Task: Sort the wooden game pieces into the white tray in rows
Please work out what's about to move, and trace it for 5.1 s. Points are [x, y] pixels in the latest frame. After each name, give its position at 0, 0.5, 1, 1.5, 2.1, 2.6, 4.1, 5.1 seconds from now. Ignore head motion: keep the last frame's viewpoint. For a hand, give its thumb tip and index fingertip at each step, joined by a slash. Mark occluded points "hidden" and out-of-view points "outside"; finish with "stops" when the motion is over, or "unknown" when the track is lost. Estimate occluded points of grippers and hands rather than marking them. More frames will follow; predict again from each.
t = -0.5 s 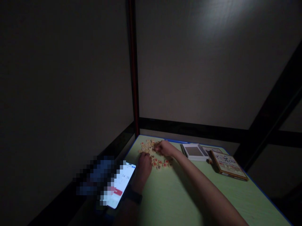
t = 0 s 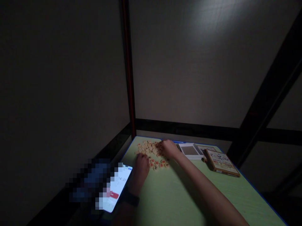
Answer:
round wooden game piece: hidden hidden [171, 157] [171, 163] hidden hidden hidden hidden
left hand: [147, 159]/[148, 159] [148, 158]/[149, 159] [157, 173]/[152, 158] [156, 171]/[153, 158] [151, 161]/[149, 155] [138, 160]/[143, 155] [142, 155]/[146, 156] [141, 156]/[144, 155]
right hand: [163, 150]/[159, 150] [162, 151]/[160, 152] [173, 157]/[170, 159] [175, 165]/[169, 165] [173, 155]/[169, 153] [157, 151]/[152, 152] [159, 154]/[153, 155] [161, 152]/[157, 154]

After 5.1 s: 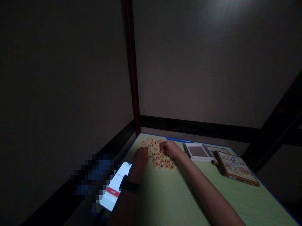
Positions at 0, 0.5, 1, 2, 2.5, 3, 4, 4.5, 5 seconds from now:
left hand: [144, 154]/[147, 153] [144, 158]/[147, 159] [145, 156]/[148, 157] [138, 153]/[142, 153] [142, 156]/[144, 157] [145, 155]/[148, 155] [146, 157]/[148, 155] [143, 155]/[146, 156] [139, 152]/[143, 150]

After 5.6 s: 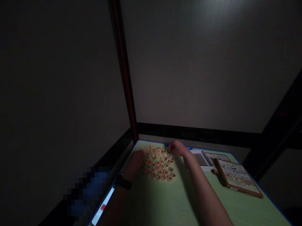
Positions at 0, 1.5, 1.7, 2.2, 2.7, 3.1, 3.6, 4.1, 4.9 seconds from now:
left hand: [140, 156]/[143, 157] [168, 165]/[171, 161] [168, 166]/[170, 162] [170, 167]/[172, 162] [168, 166]/[171, 164] [168, 168]/[171, 166] [168, 169]/[172, 167] [160, 163]/[162, 165] [161, 164]/[162, 166]
right hand: [174, 152]/[168, 152] [171, 159]/[170, 159] [172, 156]/[169, 156] [174, 158]/[168, 158] [175, 157]/[169, 160] [175, 165]/[172, 166] [180, 166]/[176, 167] [172, 163]/[170, 163] [172, 162]/[168, 162]

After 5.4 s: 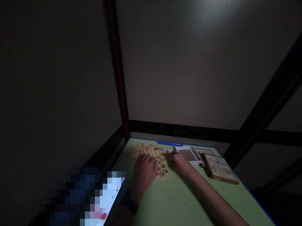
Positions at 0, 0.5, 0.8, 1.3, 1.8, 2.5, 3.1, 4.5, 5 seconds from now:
left hand: [154, 161]/[155, 164] [154, 161]/[154, 164] [154, 161]/[155, 164] [154, 162]/[155, 165] [154, 161]/[155, 164] [146, 156]/[146, 159] [165, 181]/[161, 178] [140, 159]/[141, 162] [143, 161]/[143, 163]
right hand: [172, 163]/[166, 158] [171, 162]/[166, 158] [169, 162]/[165, 158] [165, 163]/[161, 156] [165, 150]/[163, 150] [171, 163]/[166, 165] [172, 165]/[167, 166] [155, 155]/[152, 151] [152, 155]/[151, 150]

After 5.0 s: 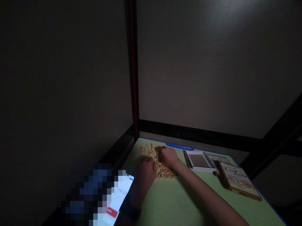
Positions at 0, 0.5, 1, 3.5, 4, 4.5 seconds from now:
round wooden game piece: hidden hidden hidden [163, 150] [172, 157] [182, 148]
left hand: [152, 162]/[153, 164] [153, 163]/[154, 164] [154, 164]/[155, 165] [157, 161]/[159, 157] [168, 157]/[170, 152] [163, 156]/[167, 155]
right hand: [161, 157]/[160, 151] [160, 156]/[158, 151] [158, 154]/[156, 149] [164, 156]/[161, 153] [172, 157]/[169, 150] [180, 148]/[178, 148]

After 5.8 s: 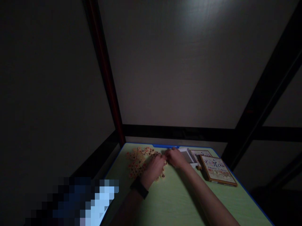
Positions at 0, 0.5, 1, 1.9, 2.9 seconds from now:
left hand: [162, 163]/[165, 161] [169, 173]/[172, 174] [165, 169]/[168, 170] [163, 186]/[164, 187] [166, 189]/[167, 189]
right hand: [168, 158]/[165, 159] [168, 156]/[165, 153] [177, 170]/[171, 170] [161, 157]/[158, 154] [162, 156]/[161, 157]

